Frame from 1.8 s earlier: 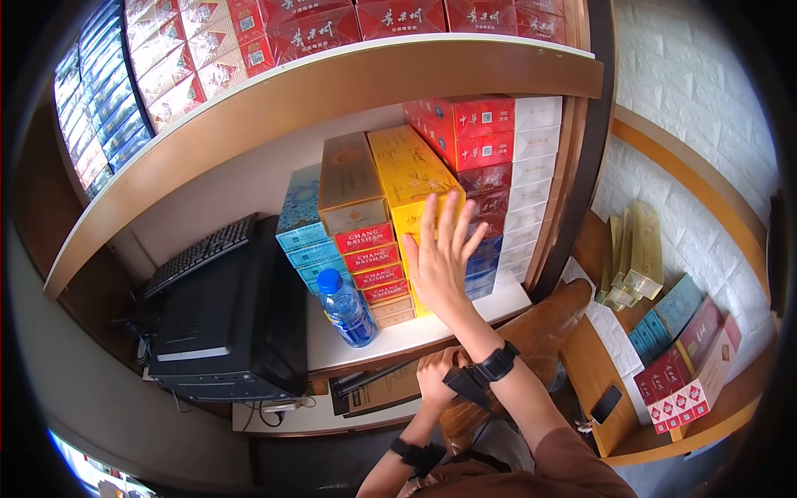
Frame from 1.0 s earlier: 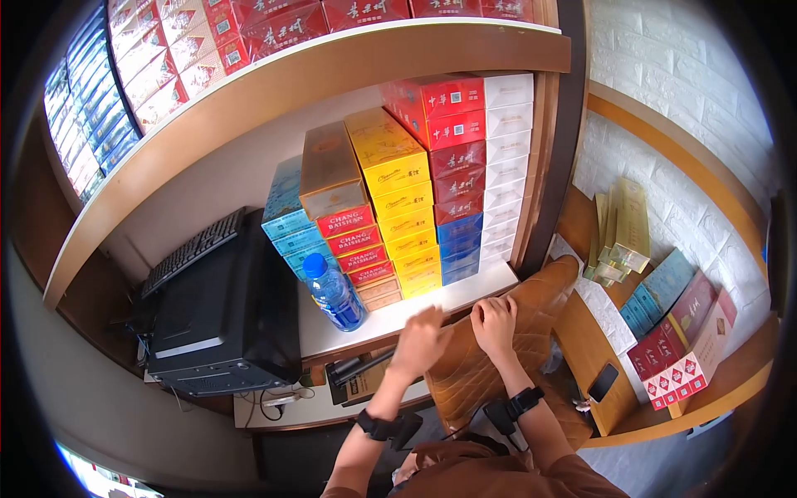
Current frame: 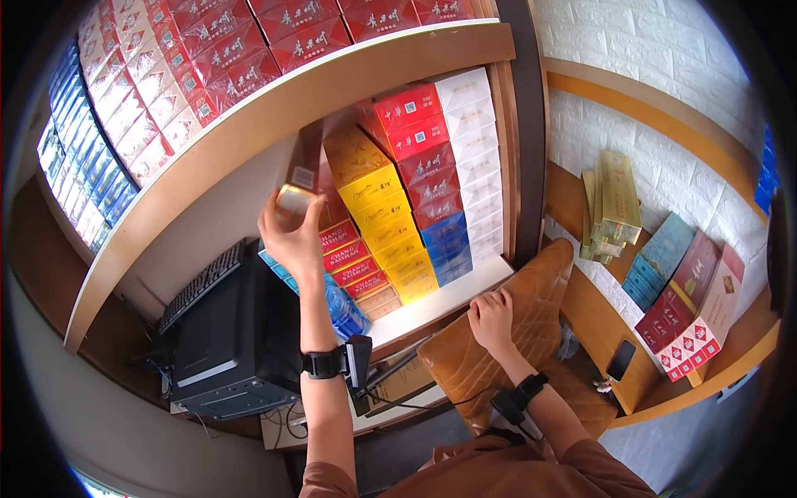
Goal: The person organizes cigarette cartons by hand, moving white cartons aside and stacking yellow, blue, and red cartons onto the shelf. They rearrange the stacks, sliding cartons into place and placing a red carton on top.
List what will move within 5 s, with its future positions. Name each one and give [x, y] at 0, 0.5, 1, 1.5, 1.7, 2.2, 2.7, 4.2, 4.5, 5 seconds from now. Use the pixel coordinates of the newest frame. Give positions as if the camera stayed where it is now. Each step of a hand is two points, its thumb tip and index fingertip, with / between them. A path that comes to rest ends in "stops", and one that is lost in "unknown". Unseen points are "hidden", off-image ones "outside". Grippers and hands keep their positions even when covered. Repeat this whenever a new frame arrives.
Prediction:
brown and gold cigarette carton: [301, 168] [354, 145] stops
left hand: [318, 197]/[278, 192] [321, 153]/[321, 151] [313, 152]/[342, 154] [307, 162]/[330, 160] [334, 234]/[325, 221] [392, 260]/[366, 241] [316, 213]/[305, 201] [421, 135]/[428, 96] [415, 128]/[425, 89] [415, 127]/[426, 89]
right hand: [474, 304]/[476, 307] [474, 304]/[476, 308] [474, 304]/[476, 307] [474, 304]/[476, 307] [474, 304]/[476, 307] [473, 303]/[475, 307] [474, 303]/[475, 306] [469, 266]/[472, 258] [425, 188]/[426, 156] [427, 185]/[425, 159]

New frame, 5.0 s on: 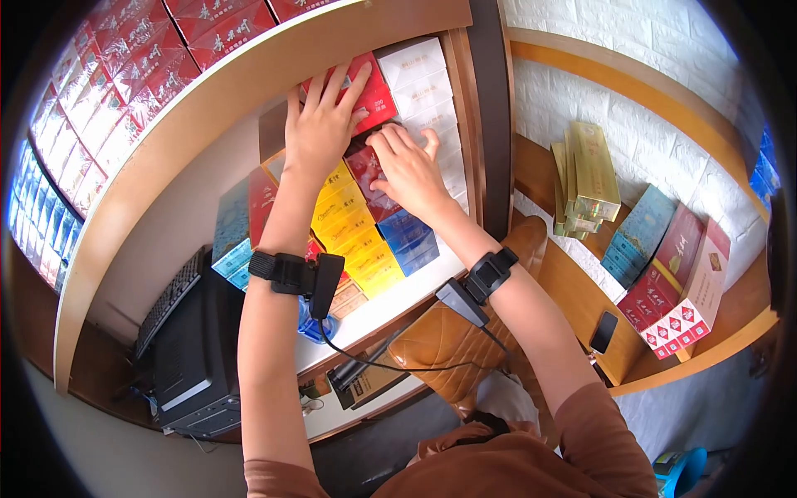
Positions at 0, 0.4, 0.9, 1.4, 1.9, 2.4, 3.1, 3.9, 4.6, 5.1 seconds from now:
brown and gold cigarette carton: [273, 137] [273, 137] [273, 137] [273, 137] [282, 126] [290, 141] [244, 206] [263, 192] stops
dark red cigarette carton with yellow band: [367, 159] [435, 211] [672, 280] [684, 252] [684, 243] [677, 255] stops
pair of bright red Chunghwa cartons: [357, 96] [360, 102] [368, 127] [372, 129] [363, 129] stops
left hand: [358, 111]/[367, 67] [355, 118]/[371, 71] [372, 145]/[381, 107] [370, 151]/[385, 103] [339, 146]/[299, 108] [311, 181]/[285, 142] [270, 255]/[243, 220] [270, 234]/[259, 207] [399, 323]/[392, 312] [436, 338]/[418, 318]
right hand: [378, 174]/[373, 146] [477, 274]/[479, 262] [668, 350]/[708, 360] [657, 300]/[676, 273] [654, 281]/[679, 261] [654, 296]/[678, 288] [633, 302]/[650, 296] [614, 309]/[627, 299] [484, 312]/[485, 294] [454, 306]/[451, 291]

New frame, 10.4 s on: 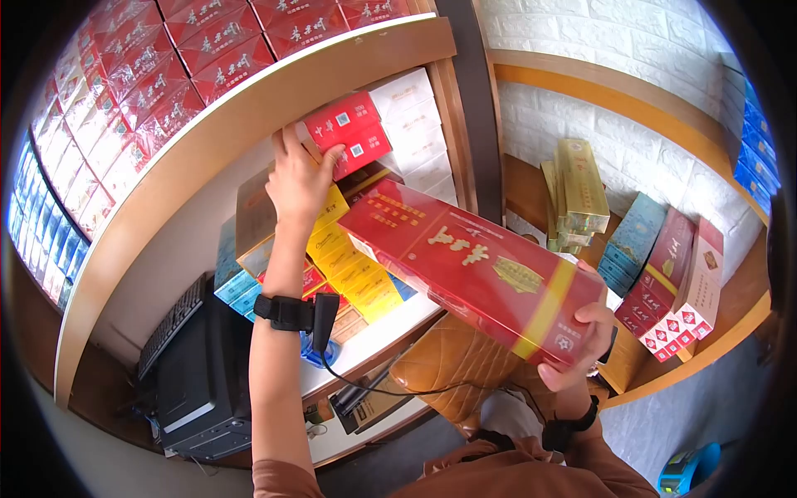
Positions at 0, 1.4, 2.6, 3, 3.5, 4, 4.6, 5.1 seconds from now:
dark red cigarette carton with yellow band: [473, 268] [392, 208] [365, 181] [366, 183] stops
left hand: [341, 148]/[294, 115] [350, 160]/[307, 119] [345, 161]/[296, 134] [310, 254]/[284, 224] [295, 320]/[271, 302] outside outside [414, 347]/[409, 356]
right hand: [537, 363]/[577, 313] [403, 263]/[438, 198] [353, 216]/[376, 176] [362, 214]/[379, 175] [425, 270]/[444, 243] [423, 279]/[434, 247] [425, 281]/[434, 252] [439, 278]/[448, 264]

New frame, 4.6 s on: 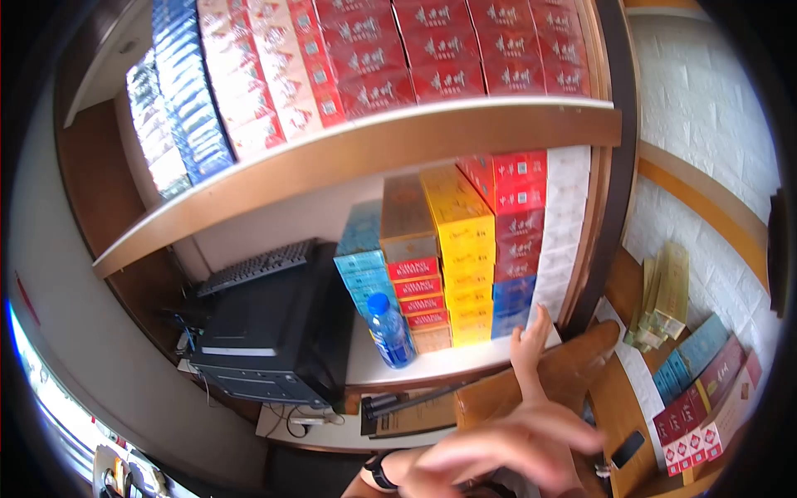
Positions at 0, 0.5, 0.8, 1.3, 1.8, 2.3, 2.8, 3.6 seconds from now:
left hand: [434, 496]/[555, 469] [489, 380]/[478, 387] [488, 379]/[475, 384] [487, 379]/[475, 385] [484, 379]/[473, 384] [487, 381]/[473, 383] [487, 381]/[475, 385] [484, 379]/[470, 380]
right hand: [522, 327]/[541, 305] [531, 330]/[544, 321] [529, 328]/[543, 318] [530, 330]/[543, 319] [531, 329]/[544, 318] [529, 331]/[543, 320] [530, 330]/[544, 320] [532, 338]/[545, 328]

